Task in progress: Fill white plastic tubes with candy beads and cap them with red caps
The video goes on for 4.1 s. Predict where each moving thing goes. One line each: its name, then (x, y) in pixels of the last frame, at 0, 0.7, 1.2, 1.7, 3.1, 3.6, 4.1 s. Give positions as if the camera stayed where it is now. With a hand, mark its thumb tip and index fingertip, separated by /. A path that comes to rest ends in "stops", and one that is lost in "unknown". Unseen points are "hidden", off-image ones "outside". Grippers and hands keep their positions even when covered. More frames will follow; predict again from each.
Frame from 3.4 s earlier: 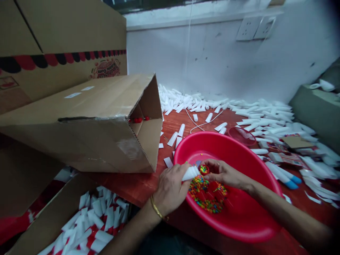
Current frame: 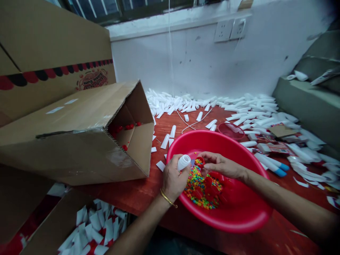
white plastic tube: (183, 163) (192, 165) (192, 165) (192, 165) hidden hidden hidden
left hand: (188, 163)/(186, 160) (186, 170)/(190, 167) (187, 169)/(190, 164) (188, 170)/(192, 163) unknown
right hand: (205, 167)/(200, 163) (205, 167)/(200, 158) (207, 162)/(202, 154) (207, 164)/(195, 154) unknown

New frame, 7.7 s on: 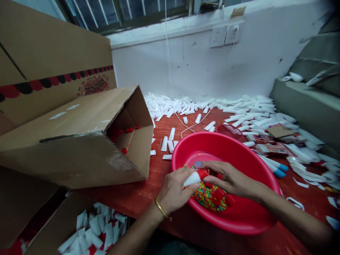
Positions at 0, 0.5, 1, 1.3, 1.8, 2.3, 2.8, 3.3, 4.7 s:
white plastic tube: (191, 180) (194, 183) (191, 185) (189, 193) hidden hidden hidden hidden hidden
red cap: (203, 174) (204, 178) (201, 181) (198, 189) hidden hidden hidden hidden hidden
white plastic tube: (167, 157) (167, 157) (167, 157) (167, 157) (167, 157) (167, 157) (170, 159) (180, 170) (191, 182)
red cap: hidden hidden hidden hidden (209, 181) (207, 179) (205, 175) (203, 169) (205, 178)
left hand: (199, 185)/(199, 172) (201, 188)/(199, 174) (199, 190)/(197, 175) (195, 197)/(192, 182) outside (164, 179)/(166, 172) (169, 162)/(171, 162) (179, 176)/(181, 165) (194, 187)/(194, 174)
right hand: (204, 178)/(201, 176) (203, 177)/(211, 185) (202, 182)/(208, 186) (191, 177)/(205, 196) (211, 187)/(208, 183) (204, 185)/(208, 183) (204, 190)/(201, 190) (205, 176)/(202, 169) (201, 165)/(212, 187)

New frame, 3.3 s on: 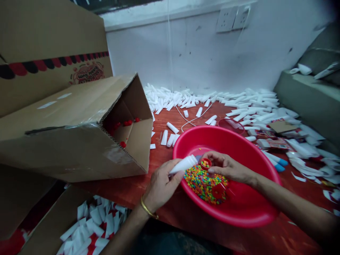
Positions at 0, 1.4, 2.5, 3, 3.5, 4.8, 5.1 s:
white plastic tube: (183, 165) (194, 177) hidden hidden hidden hidden hidden
red cap: (206, 164) (208, 173) hidden hidden hidden hidden hidden
white plastic tube: (164, 137) (164, 137) (164, 137) hidden hidden (165, 159) (164, 159)
left hand: (182, 171)/(183, 160) (196, 182)/(196, 169) unknown
right hand: (209, 171)/(204, 164) (204, 160)/(215, 182) (217, 188)/(212, 186) unknown

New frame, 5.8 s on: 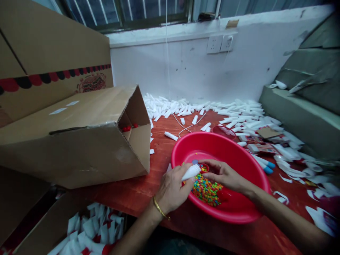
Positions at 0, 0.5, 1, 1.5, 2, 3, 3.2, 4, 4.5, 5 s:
white plastic tube: (190, 173) (182, 169) (194, 172) (196, 175) (196, 175) (157, 193) (107, 220) hidden hidden hidden
red cap: (204, 169) (205, 168) (206, 168) (205, 172) (205, 171) (166, 187) (115, 208) hidden hidden hidden
white plastic tube: (172, 186) (172, 186) (172, 186) (172, 186) (172, 186) (172, 186) (172, 186) (175, 186) (164, 173) (193, 174)
red cap: hidden hidden hidden hidden hidden hidden hidden hidden (200, 172) (206, 167)
left hand: (192, 178)/(195, 164) (185, 172)/(186, 164) (194, 178)/(197, 166) (199, 181)/(200, 168) (200, 180)/(199, 167) (159, 196)/(161, 183) (111, 219)/(111, 208) (173, 191)/(179, 188) (166, 177)/(165, 169) (198, 178)/(198, 167)
right hand: (203, 174)/(197, 165) (198, 186)/(192, 184) (206, 175)/(203, 167) (203, 173)/(203, 175) (202, 171)/(210, 176) (204, 183)/(209, 184) (223, 196)/(219, 192) (209, 186)/(205, 189) (203, 178)/(197, 171) (208, 174)/(204, 165)

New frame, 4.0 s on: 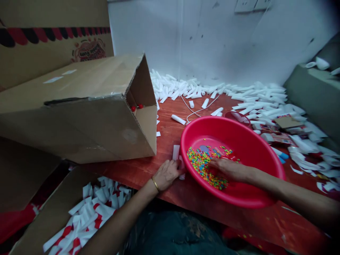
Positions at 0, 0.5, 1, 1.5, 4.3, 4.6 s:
white plastic tube: (182, 169) (173, 156) (207, 159) (207, 161) hidden hidden
red cap: hidden (211, 158) (221, 153) (219, 159) hidden hidden
white plastic tube: (176, 152) (176, 152) (176, 152) (176, 152) (171, 165) (170, 173)
left hand: (179, 173)/(185, 170) (175, 160)/(174, 152) (212, 164)/(212, 153) (215, 167)/(214, 156) (169, 168)/(169, 161) (168, 177)/(169, 167)
right hand: (217, 171)/(212, 174) (214, 164)/(207, 156) (223, 161)/(218, 151) (222, 165)/(212, 155) (285, 181)/(281, 176) (226, 156)/(216, 155)

